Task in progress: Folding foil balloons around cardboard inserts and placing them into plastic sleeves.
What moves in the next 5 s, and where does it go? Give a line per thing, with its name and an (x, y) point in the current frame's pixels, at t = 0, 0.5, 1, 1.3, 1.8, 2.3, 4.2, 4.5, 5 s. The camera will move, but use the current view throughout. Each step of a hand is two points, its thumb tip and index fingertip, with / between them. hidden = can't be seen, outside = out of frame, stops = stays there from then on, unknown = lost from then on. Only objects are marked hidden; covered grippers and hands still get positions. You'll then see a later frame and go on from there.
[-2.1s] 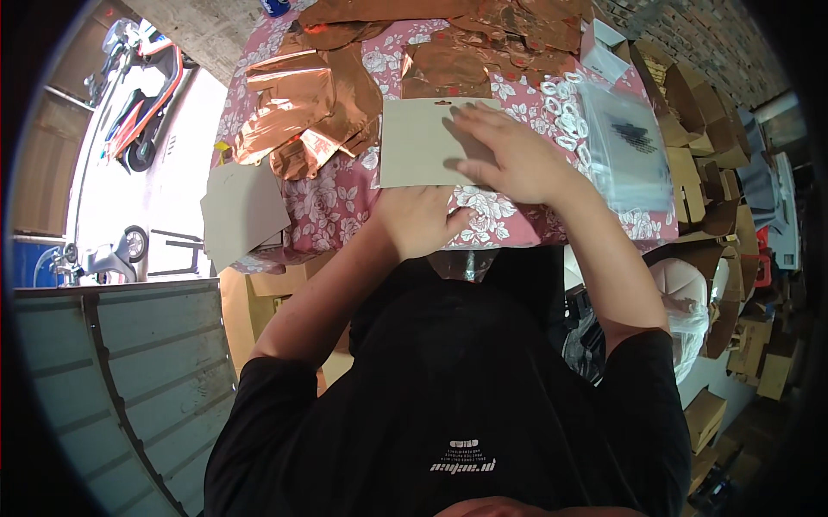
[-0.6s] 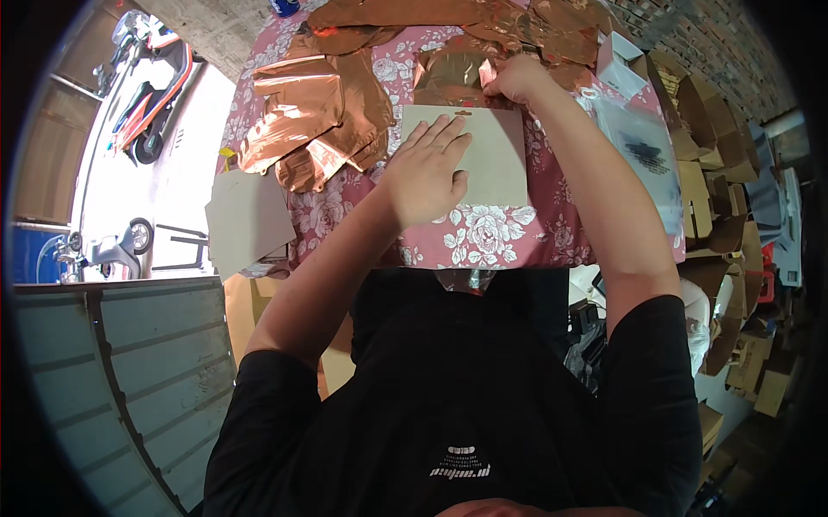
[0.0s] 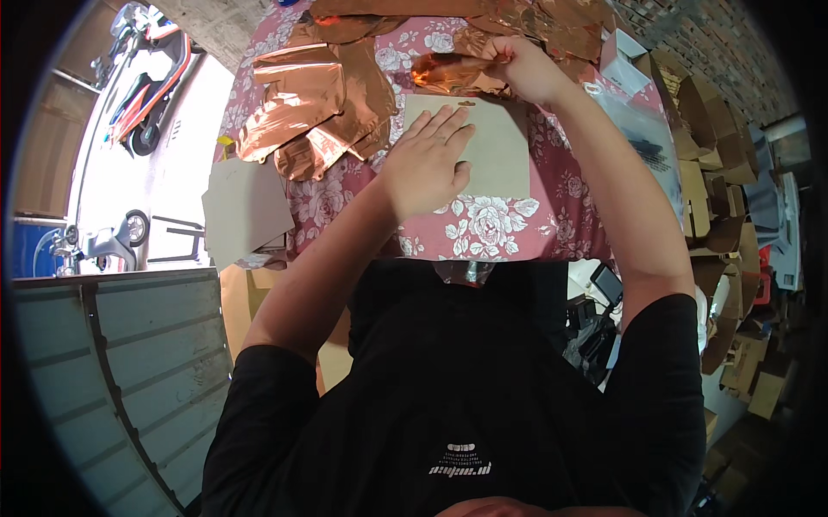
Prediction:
cardboard insert with FALL print: (470, 146) (470, 146) (470, 146) (470, 146) (470, 146) (517, 179) (542, 219) stops
folded copper foil balloon: (455, 72) (459, 121) (461, 134) (462, 138) (465, 140) (470, 132) stops
left hand: (465, 165)/(467, 127) (476, 172)/(459, 156) (442, 138)/(454, 104) (435, 153)/(443, 118) (451, 139)/(456, 100) (457, 138)/(464, 99) (447, 153)/(456, 140) (442, 156)/(457, 142) (449, 170)/(456, 155)
right hand: (485, 73)/(480, 69) (505, 140)/(478, 129) (496, 144)/(479, 135) (495, 144)/(478, 135) (502, 155)/(484, 123) (535, 256)/(553, 205) (475, 157)/(472, 145) (470, 168)/(471, 159) (471, 173)/(468, 166)

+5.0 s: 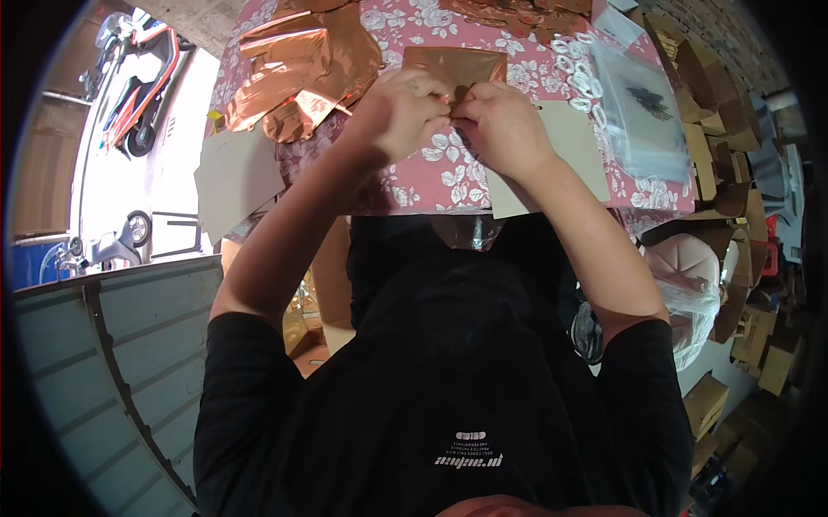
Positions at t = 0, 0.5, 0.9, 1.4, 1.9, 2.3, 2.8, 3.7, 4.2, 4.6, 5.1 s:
cardboard insert with FALL print: (547, 158) (547, 158) (547, 158) (547, 158) (538, 168) (477, 51) (456, 87) (458, 87) (469, 162) (478, 198) (483, 219)
folded copper foil balloon: (455, 78) (453, 80) (454, 80) (446, 80) (454, 84) (460, 102) hidden hidden (467, 125) (477, 200) (478, 231)
small white ribbon coil: hidden (577, 103) (579, 99) (451, 84) (451, 92) (451, 92) hidden hidden hidden hidden hidden
left hand: (439, 122)/(446, 106) (437, 125)/(438, 118) (439, 126)/(444, 118) (440, 126)/(446, 120) (439, 128)/(446, 120) (435, 131)/(444, 123) (438, 147)/(450, 127) (458, 163)/(457, 138) (319, 114)/(366, 104) (454, 182)/(463, 158) (451, 216)/(452, 190)
right hand: (463, 124)/(459, 116) (586, 113)/(588, 105) (581, 107)/(585, 104) (471, 95)/(467, 71) (597, 204)/(570, 173) (487, 15)/outside (464, 83)/(443, 42) (474, 79)/(453, 55) (554, 116)/(535, 101) (536, 221)/(523, 214) (526, 203)/(525, 170)

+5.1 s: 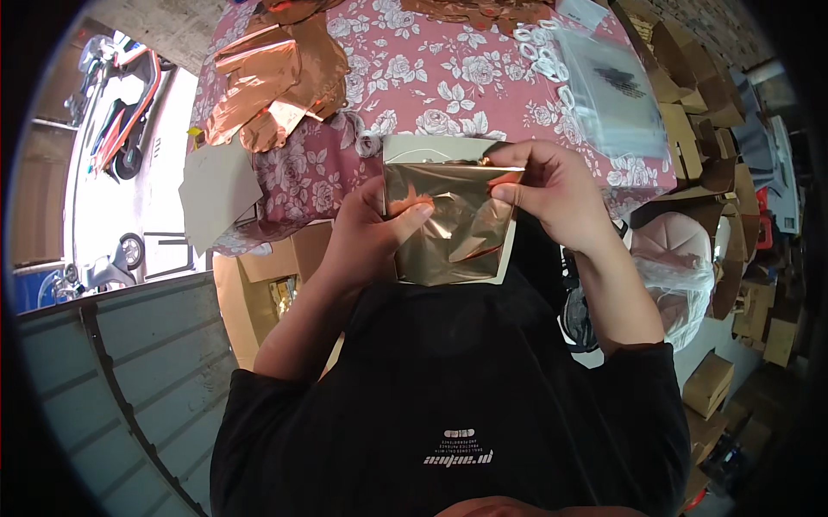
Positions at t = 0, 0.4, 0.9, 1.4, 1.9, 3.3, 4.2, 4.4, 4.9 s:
cardboard insert with FALL print: (452, 207) (448, 214) (450, 212) (451, 215) (475, 212) (620, 253) (617, 252) (605, 252) (539, 243)
folded copper foil balloon: (452, 221) (448, 229) (448, 232) (449, 231) (474, 223) (620, 256) (619, 257) (607, 257) (538, 249)
clear plastic sleeve: hidden hidden hidden hidden hidden (609, 98) (636, 105) (626, 105) (448, 152)
left hand: (423, 209)/(423, 184) (423, 215)/(426, 189) (429, 213)/(430, 190) (429, 213)/(429, 190) (444, 224)/(449, 212) (602, 108)/(603, 93) (626, 55)/(633, 47) (590, 70)/(615, 60) (416, 138)/(419, 119)
right hand: (497, 190)/(494, 157) (498, 177)/(487, 166) (488, 189)/(482, 172) (489, 222)/(503, 188) (516, 222)/(511, 195) (638, 273)/(641, 256) (639, 271)/(639, 256) (632, 272)/(629, 252) (569, 254)/(565, 231)

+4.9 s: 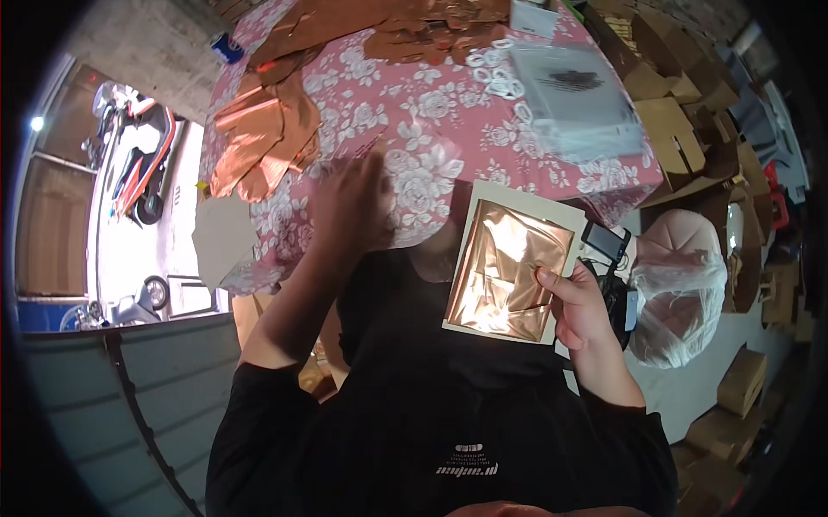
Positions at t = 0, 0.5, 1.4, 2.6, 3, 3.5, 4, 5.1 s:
cardboard insert with FALL print: (514, 262) (475, 249) (488, 234) (487, 233) (483, 226) (480, 224) (475, 222) (477, 237)
folded copper foil balloon: (510, 269) (471, 255) (486, 237) (485, 237) (481, 229) (477, 228) (471, 227) (473, 242)
clear plastic sleeve: (411, 187) (405, 182) (401, 183) (383, 203) (380, 203) (374, 203) stops
left hand: (381, 179)/(380, 161) (403, 200)/(403, 189) (406, 216)/(409, 207) (406, 230)/(404, 224) (408, 233)/(409, 222) (405, 241)/(406, 223) stops
right hand: (541, 270)/(537, 247) (501, 249)/(497, 234) (518, 229)/(509, 223) (517, 232)/(512, 219) (510, 228)/(506, 211) (509, 227)/(505, 207) (501, 228)/(498, 207) (505, 241)/(501, 219)

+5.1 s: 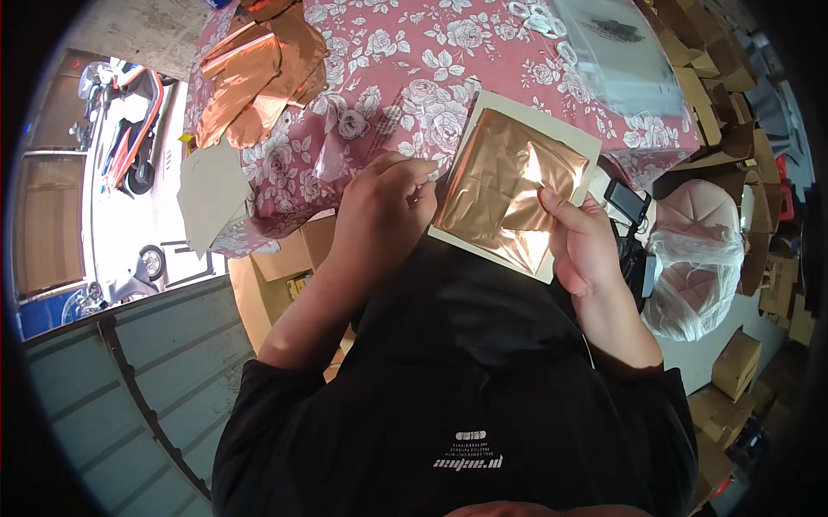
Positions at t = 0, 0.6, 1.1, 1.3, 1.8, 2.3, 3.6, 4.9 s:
cardboard insert with FALL print: (515, 185) (516, 170) (517, 167) (518, 171) (536, 177) (520, 176) (517, 168) (510, 168)
folded copper foil balloon: (510, 190) (510, 176) (510, 174) (512, 177) (530, 182) (514, 182) (511, 174) (503, 175)
right hand: (548, 191)/(542, 166) (541, 180)/(541, 157) (542, 178)/(543, 159) (548, 181)/(549, 161) (565, 195)/(565, 174) (547, 189)/(544, 167) (546, 176)/(543, 156) (530, 177)/(531, 159)

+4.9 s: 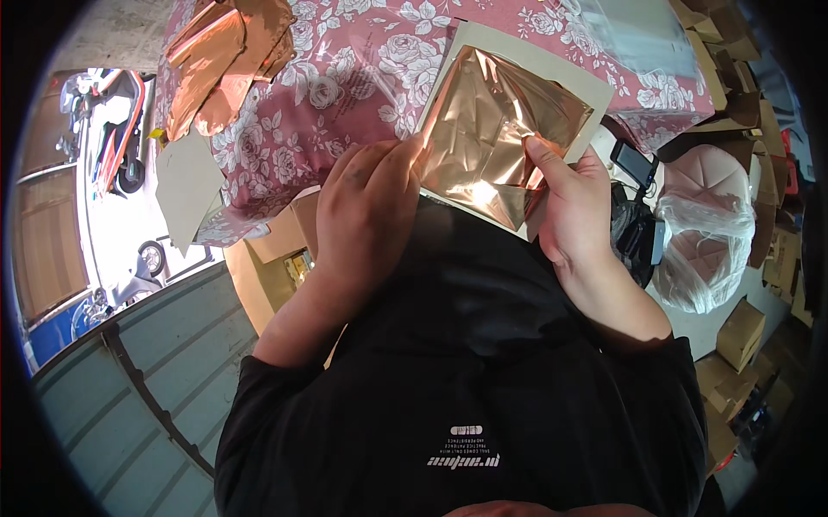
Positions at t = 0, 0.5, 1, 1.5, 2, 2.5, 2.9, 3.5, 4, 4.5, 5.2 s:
cardboard insert with FALL print: (511, 129) (506, 125) (498, 126) (497, 123) (497, 123) (496, 129) (494, 132) (498, 138) stops
clear plastic sleeve: (365, 98) (359, 94) (356, 89) (356, 88) (368, 94) (368, 106) (349, 109) stops
left hand: (408, 163)/(414, 138) (399, 178)/(412, 144) (387, 176)/(397, 154) (387, 177)/(377, 158) (411, 183)/(418, 176) (425, 190)/(435, 196) (373, 175)/(357, 180) (423, 155)/(414, 119) (413, 151)/(415, 113) (411, 153)/(421, 120) (415, 149)/(412, 110)
right hand: (535, 139)/(535, 119) (533, 137)/(530, 118) (528, 141)/(528, 118) (530, 138)/(529, 117) (532, 138)/(533, 116) (535, 145)/(531, 122) (541, 148)/(533, 131) (534, 158)/(529, 124) (521, 170)/(527, 135) (506, 177)/(525, 128) (504, 175)/(544, 114)

